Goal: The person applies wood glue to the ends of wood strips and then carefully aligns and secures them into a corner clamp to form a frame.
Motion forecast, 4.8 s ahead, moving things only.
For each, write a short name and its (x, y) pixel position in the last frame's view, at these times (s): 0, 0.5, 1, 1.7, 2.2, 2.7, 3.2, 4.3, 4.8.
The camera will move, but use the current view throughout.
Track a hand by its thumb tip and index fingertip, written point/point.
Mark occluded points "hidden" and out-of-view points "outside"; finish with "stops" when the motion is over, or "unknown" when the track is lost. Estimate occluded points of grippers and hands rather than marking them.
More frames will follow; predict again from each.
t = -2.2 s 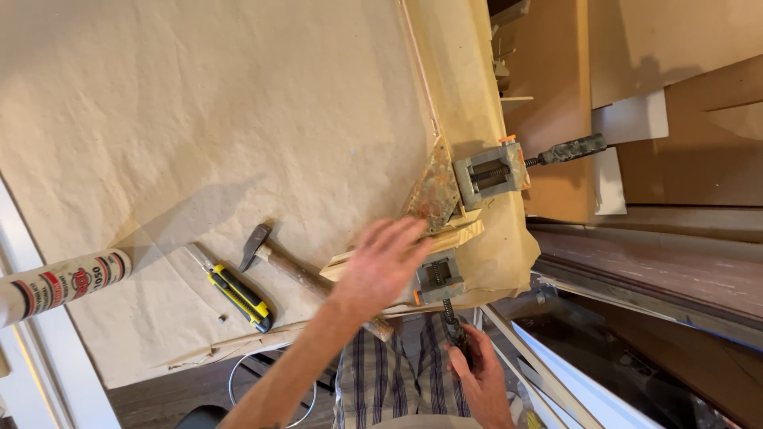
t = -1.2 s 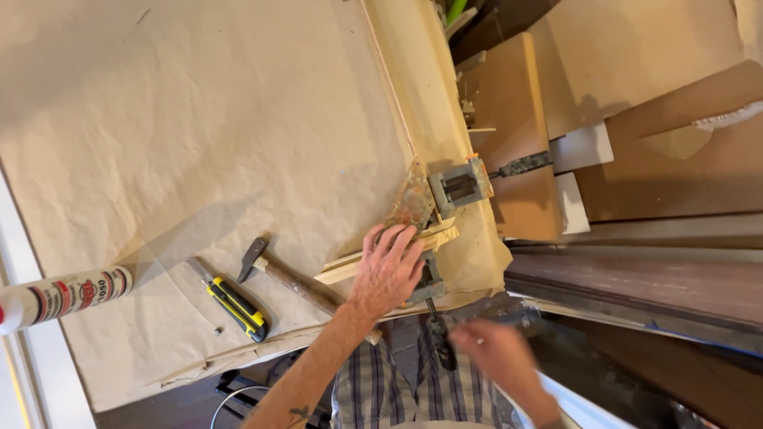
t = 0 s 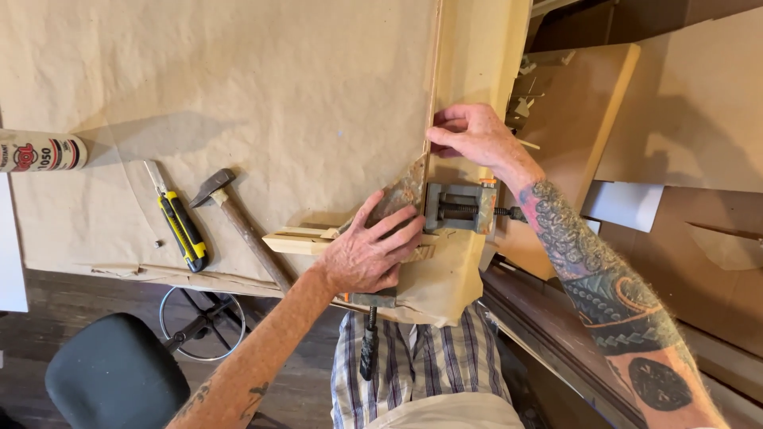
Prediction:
black clamp screw handle: (520, 214) (520, 214) (520, 214) (539, 217) (545, 214) (561, 206) (544, 211) (560, 195) (560, 195)
short mitred pine piece with thin strip: (348, 245) (348, 243) (354, 241) (348, 244) (355, 242) (364, 241) (355, 246) (362, 241) (361, 241)
left hand: (396, 263)/(423, 235) (398, 263)/(426, 233) (399, 261)/(427, 232) (397, 264)/(422, 234) (397, 263)/(418, 237) (409, 257)/(424, 238) (405, 267)/(421, 238) (412, 260)/(425, 237) (412, 264)/(421, 239)
right hand: (424, 135)/(431, 124) (425, 138)/(433, 127) (508, 218)/(511, 179) (545, 232)/(542, 206) (542, 233)/(543, 208) (541, 231)/(546, 213) (545, 216)/(532, 216) (549, 184)/(530, 200) (429, 121)/(428, 123)

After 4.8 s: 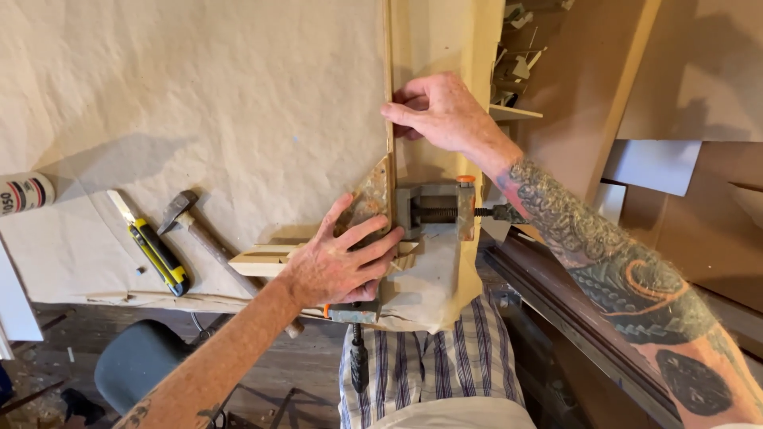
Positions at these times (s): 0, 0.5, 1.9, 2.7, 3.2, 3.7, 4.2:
black clamp screw handle: (510, 213) (510, 213) (523, 215) (526, 211) (518, 209) (520, 202) (524, 204)
short mitred pine piece with thin strip: (323, 260) (321, 263) (316, 264) stops
left hand: (384, 278)/(392, 251) (383, 279)/(396, 248) (376, 278)/(383, 254) (377, 278)/(383, 252) (373, 275)/(383, 254) stops
right hand: (387, 114)/(389, 114) (520, 235)/(515, 185) (541, 205)/(532, 187) (537, 189)/(532, 200) (502, 214)/(524, 197) (498, 215)/(535, 207) (506, 210)/(530, 210)

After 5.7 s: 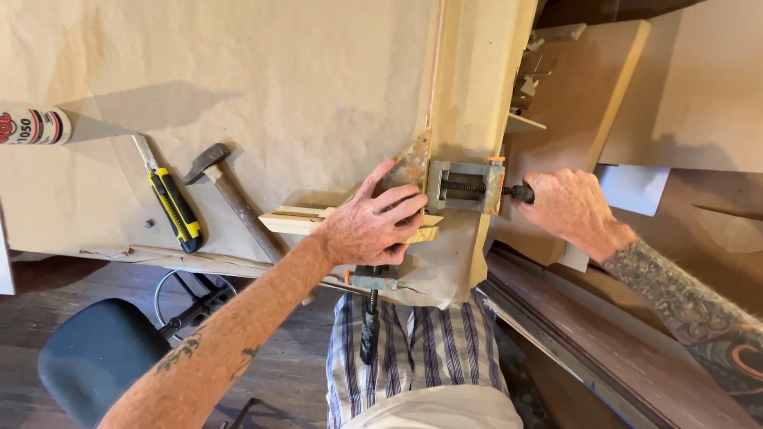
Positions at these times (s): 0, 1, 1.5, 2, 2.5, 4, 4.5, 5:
black clamp screw handle: (370, 337) (370, 337) (370, 337) (373, 325) (371, 341) hidden (386, 350) (386, 350)
left hand: (404, 238)/(415, 218) (405, 240)/(416, 219) (408, 245)/(422, 219) (402, 245)/(413, 221) (403, 243)/(417, 215) (312, 220)/(322, 220) stops
right hand: (518, 200)/(543, 205) (512, 201)/(539, 204) (397, 336)/(381, 331) (360, 315)/(365, 338) (386, 333)/(360, 328) (358, 248)/(400, 240) (362, 251)/(395, 241) (363, 253)/(394, 240)

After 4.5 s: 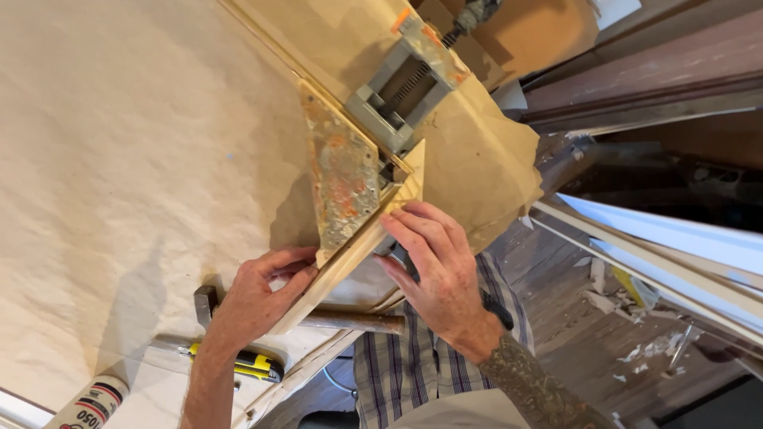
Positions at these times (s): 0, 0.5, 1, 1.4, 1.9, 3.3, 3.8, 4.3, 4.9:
short mitred pine piece with thin strip: (352, 249) (351, 249) (370, 230) (361, 244) (362, 235) (347, 242) (346, 242) (348, 240) (355, 240)
left hand: (315, 275)/(322, 254) (315, 269)/(320, 251) (360, 223)/(369, 192) (386, 213)/(405, 168) (393, 218)/(408, 168) (376, 216)/(397, 172) (379, 233)/(375, 200) (380, 225)/(392, 179) (380, 221)/(389, 186)
right hand: (371, 253)/(384, 216) (375, 253)/(384, 216) (375, 255)/(384, 215) (374, 252)/(390, 217) (374, 250)/(388, 217) (369, 256)/(382, 216) (500, 69)/(470, 14) (462, 36)/(487, 5) (472, 35)/(503, 14)

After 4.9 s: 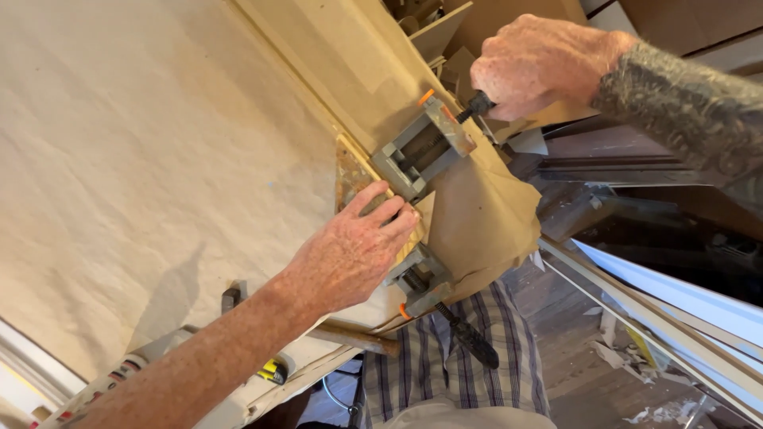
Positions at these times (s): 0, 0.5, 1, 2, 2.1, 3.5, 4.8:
black clamp screw handle: (498, 91) (496, 81) (499, 74) stops
short mitred pine piece with thin strip: (367, 269) (355, 271) (351, 277) (349, 283) (312, 329) (287, 364) (328, 301)
left hand: (392, 256)/(403, 226) (391, 260)/(399, 223) (315, 272)/(304, 238) (323, 285)/(338, 262) outside outside outside
right hand: (491, 106)/(519, 92) (483, 133)/(471, 80) (396, 270)/(422, 238) (380, 282)/(398, 241) (389, 275)/(406, 231) (376, 286)/(399, 241) (382, 279)/(401, 239)

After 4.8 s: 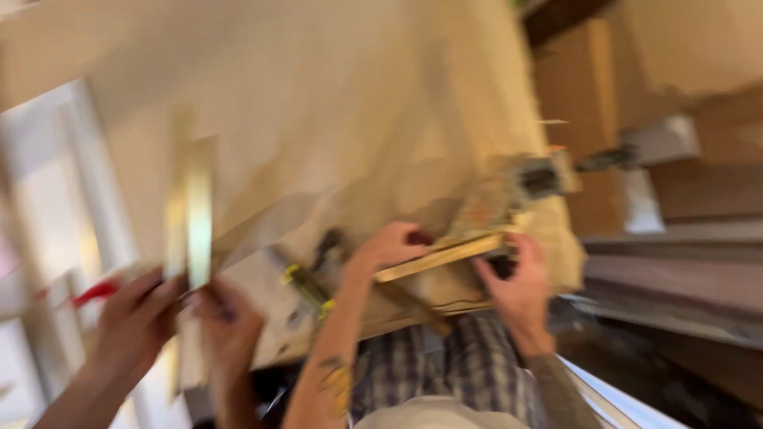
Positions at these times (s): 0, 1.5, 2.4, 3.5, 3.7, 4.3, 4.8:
short mitred pine piece with thin strip: (444, 256) (471, 245) (473, 243) (457, 257) (454, 255) (456, 255) (467, 243)
left hand: (172, 289)/(173, 288) (437, 250)/(440, 238) (432, 249)/(440, 238) (423, 253)/(429, 247) stops
right hand: (479, 262)/(505, 238) (488, 248)/(522, 224) (490, 249)/(525, 222) (492, 261)/(523, 242) (523, 308)/(528, 301) (513, 350)/(507, 338) (491, 241)/(515, 223)

